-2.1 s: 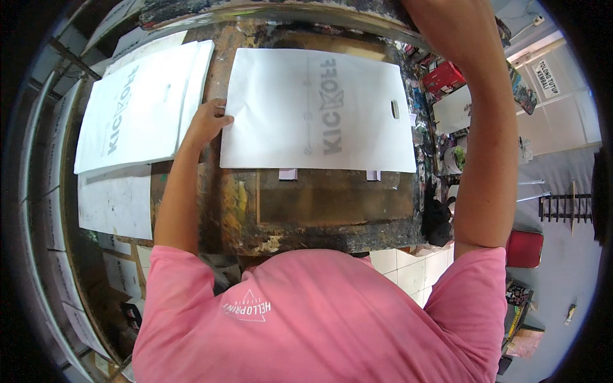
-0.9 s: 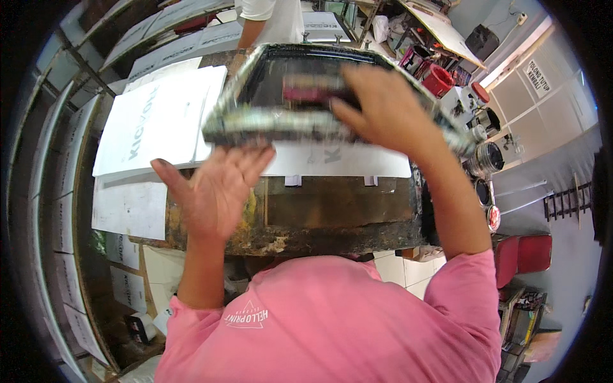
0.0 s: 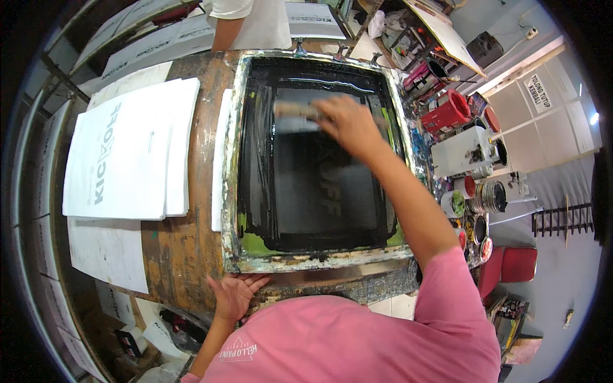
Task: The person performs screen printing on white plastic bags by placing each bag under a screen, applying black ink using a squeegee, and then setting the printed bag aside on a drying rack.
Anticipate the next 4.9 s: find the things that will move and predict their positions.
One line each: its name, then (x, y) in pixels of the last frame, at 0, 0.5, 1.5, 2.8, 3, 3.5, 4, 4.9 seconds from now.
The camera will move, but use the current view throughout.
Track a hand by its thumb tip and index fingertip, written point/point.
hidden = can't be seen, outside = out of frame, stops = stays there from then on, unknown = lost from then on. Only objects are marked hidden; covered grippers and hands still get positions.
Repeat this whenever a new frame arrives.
screen printing frame: (321, 158) (318, 162) (330, 167) (319, 159) (319, 159) (317, 161) (337, 163) (417, 89)
wooden squeegee: (330, 115) (320, 92) (336, 241) (325, 178) (323, 124) (321, 81) (348, 231) (431, 28)
left hand: (201, 274)/(248, 258) (203, 279)/(247, 274) (194, 269)/(248, 254) (198, 280)/(248, 261) (194, 285)/(243, 266) (188, 291)/(239, 268) (190, 288)/(240, 262) (280, 241)/(241, 209)
right hand: (318, 126)/(316, 107) (301, 97)/(308, 86) (315, 253)/(324, 237) (308, 192)/(312, 172) (304, 135)/(310, 119) (300, 83)/(308, 76) (323, 238)/(339, 221) outside/(461, 69)

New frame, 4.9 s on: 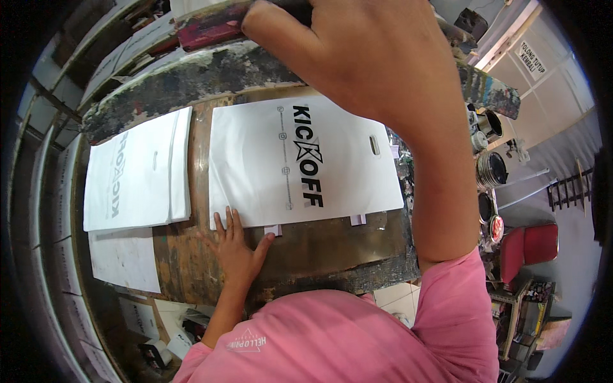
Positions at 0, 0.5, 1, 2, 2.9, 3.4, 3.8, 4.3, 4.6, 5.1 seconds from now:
screen printing frame: (278, 67) (225, 71) (209, 91) (301, 160) (304, 160) (298, 163) (272, 119) (262, 61) (248, 72) (236, 90)
wooden squeegee: (268, 19) (219, 30) (274, 27) (310, 182) (303, 117) (315, 198) (274, 61) (253, 36) (242, 23) (280, 26)
white plastic bag: (306, 163) (274, 161) (171, 197) (151, 87) (151, 87) (151, 87) hidden hidden hidden hidden
white plastic bag: hidden (249, 214) (249, 214) (249, 214) (249, 214) (249, 214) (249, 214) (299, 156) (275, 158) (164, 184)
left hand: (270, 234)/(233, 209) (188, 205)/(175, 191) (111, 218)/(98, 206) (213, 272)/(253, 256) (205, 277)/(244, 258) (168, 278)/(214, 237) (264, 234)/(228, 205) (248, 194)/(229, 176) (187, 198)/(174, 184) (98, 209)/(86, 196)
right hand: outside/(324, 33) outside/(296, 27) (277, 30)/(314, 11) (296, 198)/(296, 179) (280, 126)/(292, 116) (302, 210)/(319, 185) (270, 57)/(323, 74) outside/(327, 9) (267, 7)/(315, 19) (280, 28)/(322, 20)

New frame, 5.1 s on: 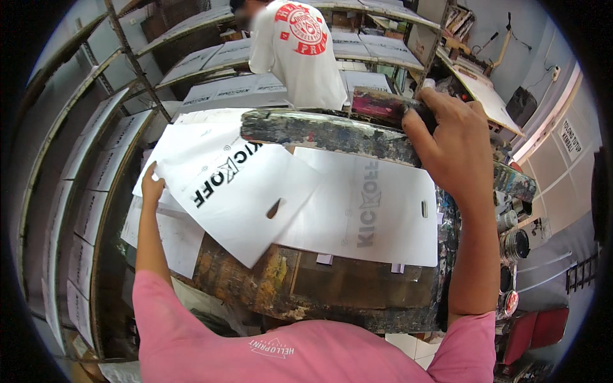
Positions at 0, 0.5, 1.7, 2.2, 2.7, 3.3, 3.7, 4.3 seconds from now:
screen printing frame: (369, 139) (369, 196) (370, 203) (382, 188) (379, 152) (370, 127) (356, 135) (356, 199)
wooden squeegee: (407, 108) (372, 258) (375, 171) (390, 229) (403, 135) (400, 98) (404, 108) (374, 247)
white plastic bag: (238, 187) (193, 116) (193, 116) (193, 116) hidden hidden hidden hidden
white plastic bag: (364, 206) (364, 206) (364, 206) (364, 206) (362, 216) (368, 189) (273, 209) (161, 137)
left hand: (162, 178)/(155, 162) (253, 254)/(299, 253) (249, 276)/(290, 274) (235, 257)/(290, 242) (327, 262)/(299, 231) (300, 211)/(288, 192) (196, 202)/(190, 181) (251, 251)/(302, 244)
right hand: (410, 112)/(429, 111) (367, 267)/(373, 249) (359, 174)/(369, 168) (375, 239)/(392, 224) (404, 139)/(422, 136) (412, 100)/(427, 94) (409, 114)/(428, 107) (375, 255)/(381, 232)

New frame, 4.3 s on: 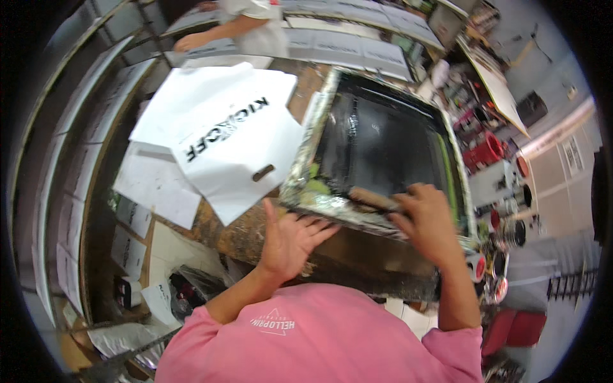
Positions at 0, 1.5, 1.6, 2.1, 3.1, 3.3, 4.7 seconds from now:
screen printing frame: (383, 153) (385, 165) (388, 166) (428, 145) (416, 62) (403, 75) (379, 169)
wooden squeegee: (395, 206) (389, 186) (390, 197) (446, 122) (456, 52) (452, 63) (382, 185)
white plastic bag: (401, 174) (401, 174) (401, 174) (401, 174) (356, 151) (293, 145) (241, 124)
left hand: (266, 198)/(318, 195) (252, 227)/(299, 227) (253, 226)/(300, 226) (342, 194)/(329, 145) (264, 151)/(254, 132) (204, 146)/(197, 124) (255, 226)/(299, 229)
right hand: (395, 214)/(403, 191) (374, 188)/(386, 178) (374, 200)/(387, 189) (438, 122)/(452, 124) (464, 50)/(473, 65) (468, 68)/(470, 63) (367, 193)/(374, 175)

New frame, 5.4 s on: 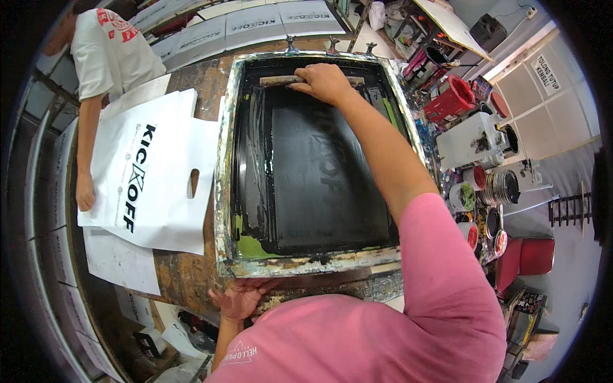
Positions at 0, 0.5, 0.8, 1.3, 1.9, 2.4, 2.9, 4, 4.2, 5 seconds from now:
screen printing frame: (321, 163) (329, 165) (351, 193) (343, 98) (285, 74) (265, 98) (254, 70) (317, 159) (321, 162) (328, 163)
wooden squeegee: (312, 81) (342, 236) (371, 170) (307, 28) (334, 22) (351, 19) (358, 2) (323, 170) (316, 101) (338, 220)
white plastic bag: (421, 199) (421, 199) (421, 199) (323, 167) (317, 172) (298, 190) (163, 193) (96, 117) stops
left hand: (201, 293)/(245, 267) (203, 284)/(247, 267) (137, 291)/(195, 215) (285, 246)/(246, 213) (291, 242)/(248, 211) (215, 199)/(199, 179) (100, 215)/(90, 196) (212, 279)/(257, 264) (211, 284)/(255, 269) (205, 279)/(249, 263)
right hand: (291, 87)/(301, 79) (323, 245)/(337, 226) (347, 181)/(380, 157) outside/(431, 60) outside/(414, 41) (386, 14)/(405, 39) (394, 6)/outside (309, 183)/(310, 164) (298, 108)/(306, 97) (314, 230)/(329, 211)

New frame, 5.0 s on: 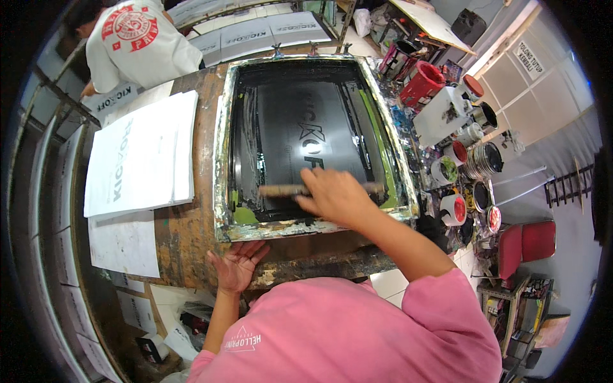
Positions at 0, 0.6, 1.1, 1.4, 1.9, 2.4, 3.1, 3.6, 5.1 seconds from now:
screen printing frame: (311, 144) (283, 97) (238, 36) (246, 37) (237, 68) (292, 143) (307, 148) (304, 147) (249, 53)
wooden squeegee: (321, 190) (292, 51) (279, 19) (272, 1) (286, 16) (316, 211) (296, 83) (306, 122) hidden
white plastic bag: (300, 151) (300, 151) (297, 142) (281, 144) (155, 179) (140, 174) (140, 174) (140, 174) hidden
white plastic bag: hidden hidden hidden (239, 199) (239, 199) hidden hidden hidden (293, 133)
left hand: (202, 254)/(243, 238) (268, 213)/(233, 184) (265, 178)/(236, 154) (192, 177)/(177, 163) (95, 206)/(81, 198) (205, 234)/(250, 221) (201, 259)/(240, 242) (198, 255)/(239, 242) (230, 166)/(214, 152)
right hand: (300, 200)/(312, 182) (297, 56)/(326, 45) outside/(320, 6) outside/(332, 11) (305, 16)/(329, 5) (318, 225)/(315, 204) (281, 89)/(289, 82) (286, 129)/(298, 119) outside

